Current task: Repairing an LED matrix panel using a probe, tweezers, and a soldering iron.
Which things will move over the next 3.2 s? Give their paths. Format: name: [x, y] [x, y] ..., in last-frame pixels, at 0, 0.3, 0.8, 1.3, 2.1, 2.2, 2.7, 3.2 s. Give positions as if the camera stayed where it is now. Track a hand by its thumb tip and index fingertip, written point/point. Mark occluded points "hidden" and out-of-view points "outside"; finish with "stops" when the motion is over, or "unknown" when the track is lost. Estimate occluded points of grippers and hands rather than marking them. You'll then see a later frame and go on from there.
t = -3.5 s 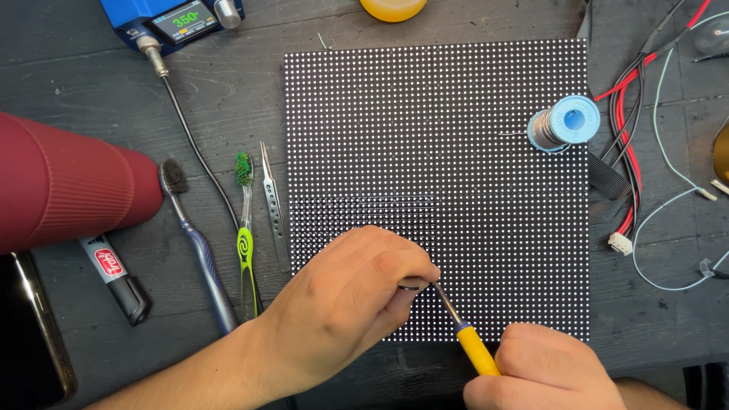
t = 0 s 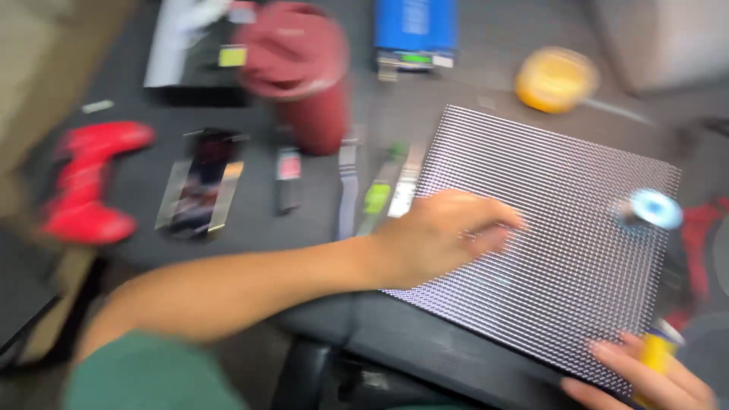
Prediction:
yellow-handled soldering iron: [656, 353] [645, 353] [614, 343] stops
black tweezers: hidden [460, 223] [491, 240] [512, 261] [505, 264] [500, 263] [506, 262] [505, 267]
tiny strip of LED components: hidden [537, 201] [548, 219] [559, 236] [539, 227] [530, 224] [537, 227] [537, 233]
left hand: [506, 238]/[518, 226] [510, 226]/[519, 221] [503, 248]/[530, 244] [513, 263]/[525, 270] [518, 269]/[524, 265] [513, 262]/[517, 260] [518, 269]/[524, 264] [509, 269]/[526, 272]
right hand: [585, 402]/[585, 360] [591, 403]/[566, 378] [569, 378]/[559, 359] [560, 380]/[571, 346] [579, 387]/[564, 362] [579, 385]/[564, 363] [579, 385]/[565, 362] [576, 392]/[576, 349]

